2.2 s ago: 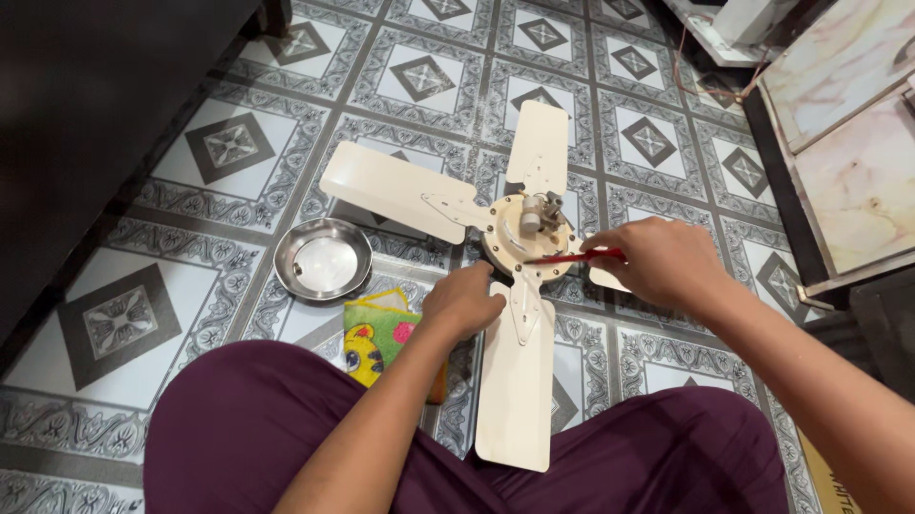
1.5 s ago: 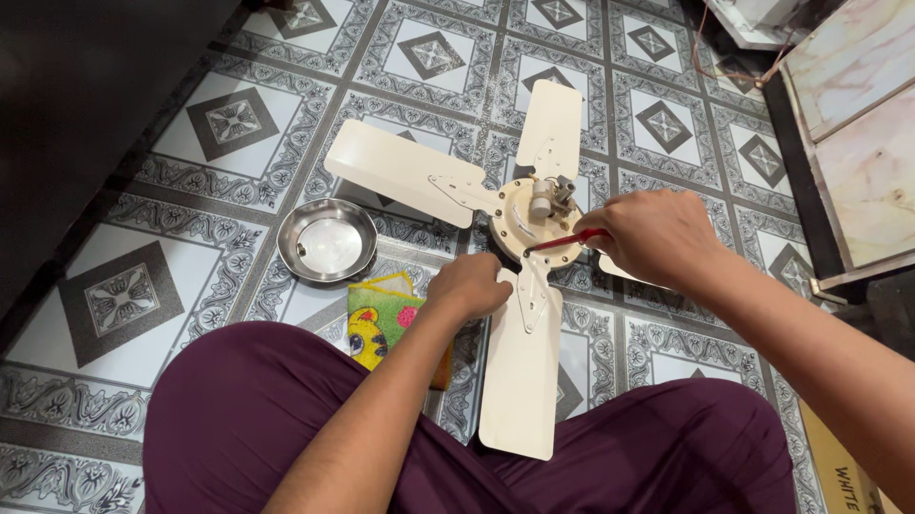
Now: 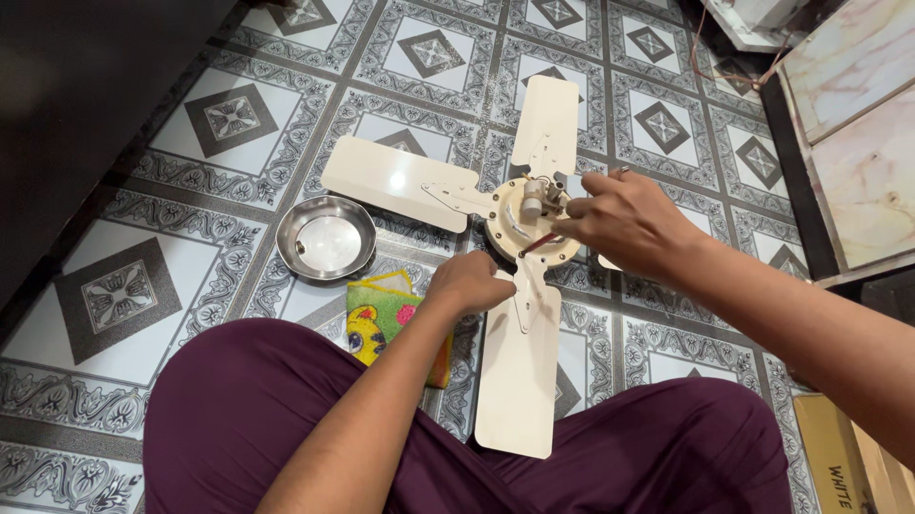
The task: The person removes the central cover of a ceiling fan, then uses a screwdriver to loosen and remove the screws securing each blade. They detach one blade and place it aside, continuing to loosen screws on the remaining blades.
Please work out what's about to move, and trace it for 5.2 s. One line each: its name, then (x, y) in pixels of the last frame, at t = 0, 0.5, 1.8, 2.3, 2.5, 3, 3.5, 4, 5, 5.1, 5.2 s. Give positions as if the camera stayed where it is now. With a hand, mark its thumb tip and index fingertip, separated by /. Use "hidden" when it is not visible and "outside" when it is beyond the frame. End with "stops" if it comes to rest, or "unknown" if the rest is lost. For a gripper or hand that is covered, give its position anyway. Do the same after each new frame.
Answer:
red screwdriver: (555, 236) (559, 229) (590, 232) (601, 219) (606, 219) (632, 202) (624, 203) (622, 224) (633, 222) (636, 227) (637, 232)
cream fan blade: (518, 360) (521, 358) (523, 347) (535, 347) (539, 346) (558, 332) stops
left hand: (504, 291)/(486, 294) (513, 288)/(493, 269) (508, 277)/(498, 271) (527, 284)/(522, 259) (537, 298)/(532, 264) (537, 305)/(534, 272) (533, 338)/(537, 273) (521, 317)/(514, 265) (506, 307)/(514, 268) stops
right hand: (574, 224)/(551, 223) (572, 218)/(555, 200) (605, 227)/(605, 223) (618, 216)/(602, 191) (614, 212)/(619, 184) (628, 201)/(638, 198) (628, 199)/(632, 192) (630, 204)/(651, 215) (639, 210)/(660, 209) (641, 209)/(669, 214) (644, 218)/(667, 224)

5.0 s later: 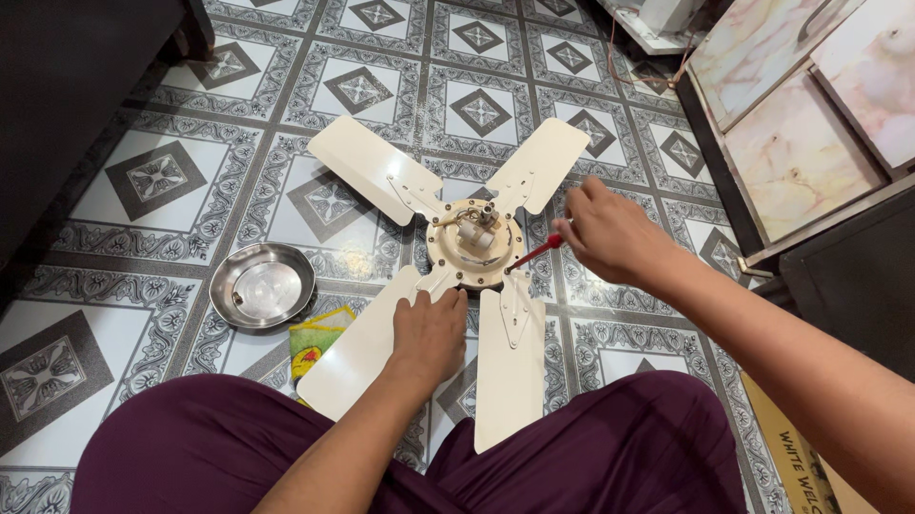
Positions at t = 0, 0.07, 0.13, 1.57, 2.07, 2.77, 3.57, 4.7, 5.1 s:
left hand: (453, 339)/(455, 299) (452, 339)/(454, 301) (452, 339)/(453, 300) (451, 339)/(455, 298) (451, 340)/(452, 302) (452, 340)/(450, 316) (450, 338)/(448, 326) (443, 340)/(441, 276) (440, 314)/(424, 265)
right hand: (555, 230)/(576, 225) (559, 228)/(585, 228) (564, 236)/(586, 237) (555, 251)/(552, 245) (553, 254)/(571, 249) (559, 254)/(546, 246) (558, 240)/(588, 242) (577, 244)/(585, 240) (566, 234)/(579, 222)

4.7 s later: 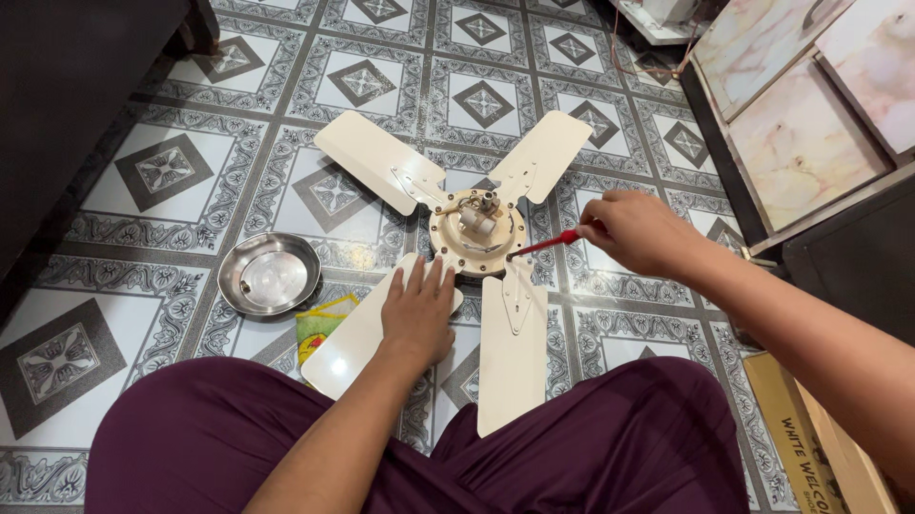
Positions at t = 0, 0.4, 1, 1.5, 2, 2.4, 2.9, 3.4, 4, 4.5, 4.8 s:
red screwdriver: (568, 237) (562, 231) (553, 227) (558, 225) (544, 245) (569, 226) (563, 225) (530, 238) (536, 232) (558, 234) (569, 256)
left hand: (448, 330)/(446, 267) (445, 304)/(429, 257) (447, 309)/(431, 258) (450, 317)/(430, 257) stops
right hand: (580, 233)/(589, 230) (570, 223)/(582, 211) (565, 227)/(569, 207) (574, 209)/(580, 196) (578, 237)/(568, 232) (609, 199)/(603, 193) (596, 204)/(591, 196) (562, 228)/(541, 224) (537, 214)/(567, 213) (573, 224)/(566, 214) (585, 261)/(587, 256)

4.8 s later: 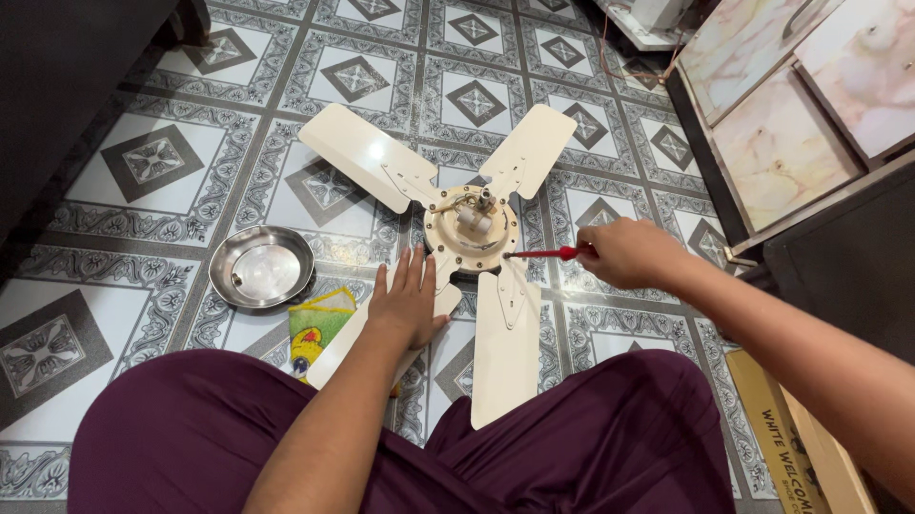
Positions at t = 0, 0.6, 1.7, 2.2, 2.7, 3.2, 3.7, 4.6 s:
red screwdriver: (565, 253) (568, 260) (563, 271) (540, 272) (541, 272) (565, 297) stops
steel bowl: (262, 266) (262, 266) (262, 266) (262, 266) (262, 266) (262, 266) (250, 272) (278, 250)
small dark screw: (506, 256) (506, 256) hidden hidden (491, 246) (432, 261) hidden hidden
left hand: (447, 318)/(427, 255) (448, 317)/(429, 254) (444, 308)/(442, 258) (491, 267)/(504, 244) (500, 247)/(487, 246) (427, 269)/(422, 263) (291, 251)/(290, 245) (309, 270)/(321, 264)
right hand: (581, 258)/(582, 253) (585, 264)/(590, 257) (579, 279)/(585, 282) (565, 281)/(565, 270) (565, 277)/(564, 265) (524, 276)/(517, 261) (443, 270)/(432, 255) (482, 280)/(470, 269)

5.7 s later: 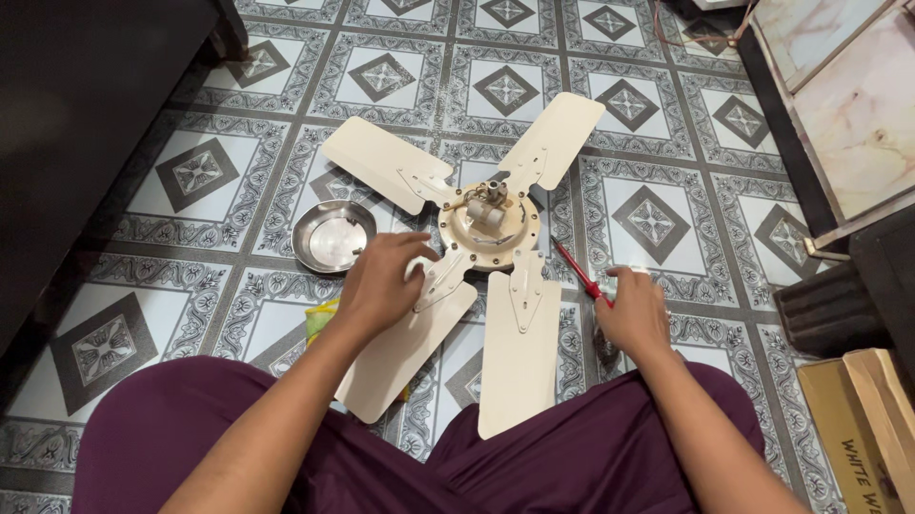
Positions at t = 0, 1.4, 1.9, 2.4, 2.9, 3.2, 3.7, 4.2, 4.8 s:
red screwdriver: (590, 287) (590, 287) (590, 287) (578, 263) (588, 268) (598, 308) (599, 241) (578, 223) (559, 228)
cream fan blade: (519, 344) (692, 293) (691, 275) (675, 288) stops
left hand: (417, 269)/(432, 259) (583, 290)/(611, 265) (581, 281)/(602, 258) (430, 295)/(439, 264) (439, 296)/(436, 269) (451, 297)/(452, 284) (455, 296)/(456, 285) (455, 303)/(460, 278) (460, 320)/(457, 302)
right hand: (601, 300)/(611, 272) (707, 246)/(703, 243) (674, 244)/(678, 224) (573, 292)/(584, 258) (593, 292)/(588, 270) (594, 290)/(577, 287) (582, 254)/(566, 232) (554, 227)/(559, 231) (532, 232)/(546, 224)

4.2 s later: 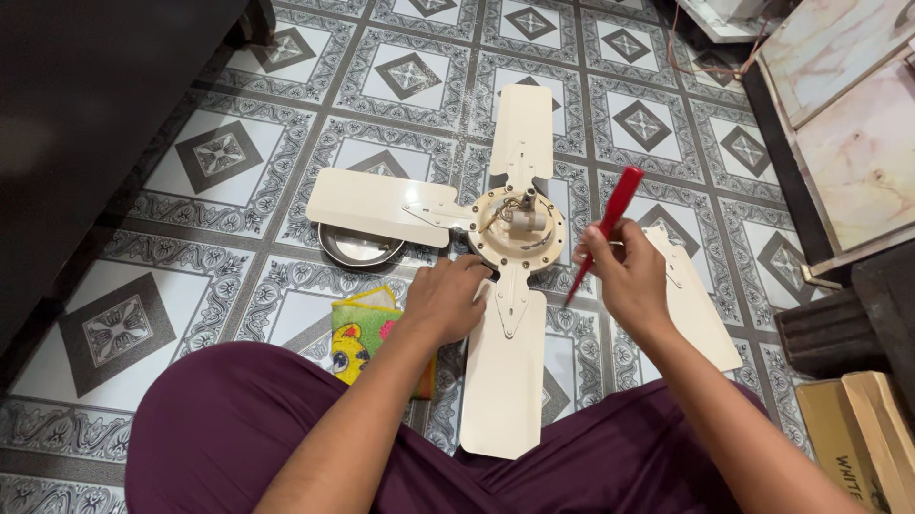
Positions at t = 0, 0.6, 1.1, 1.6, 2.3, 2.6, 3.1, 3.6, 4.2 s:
red screwdriver: (605, 231) (578, 234) (570, 237) (569, 237) (562, 227) (566, 221) (593, 239) (586, 249) (615, 225)
left hand: (480, 299)/(485, 274) (484, 317)/(480, 298) (483, 316)/(479, 299) (483, 317)/(481, 301) (507, 326)/(479, 263) (493, 378)/(480, 289) (511, 369)/(482, 313) (532, 360)/(533, 321) (460, 321)/(472, 265)
right hand: (591, 232)/(593, 237) (568, 235)/(582, 228) (558, 241)/(574, 230) (555, 240)/(571, 229) (546, 234)/(570, 215) (548, 230)/(564, 208) (583, 210)/(600, 217) (585, 216)/(601, 203) (627, 207)/(634, 207)

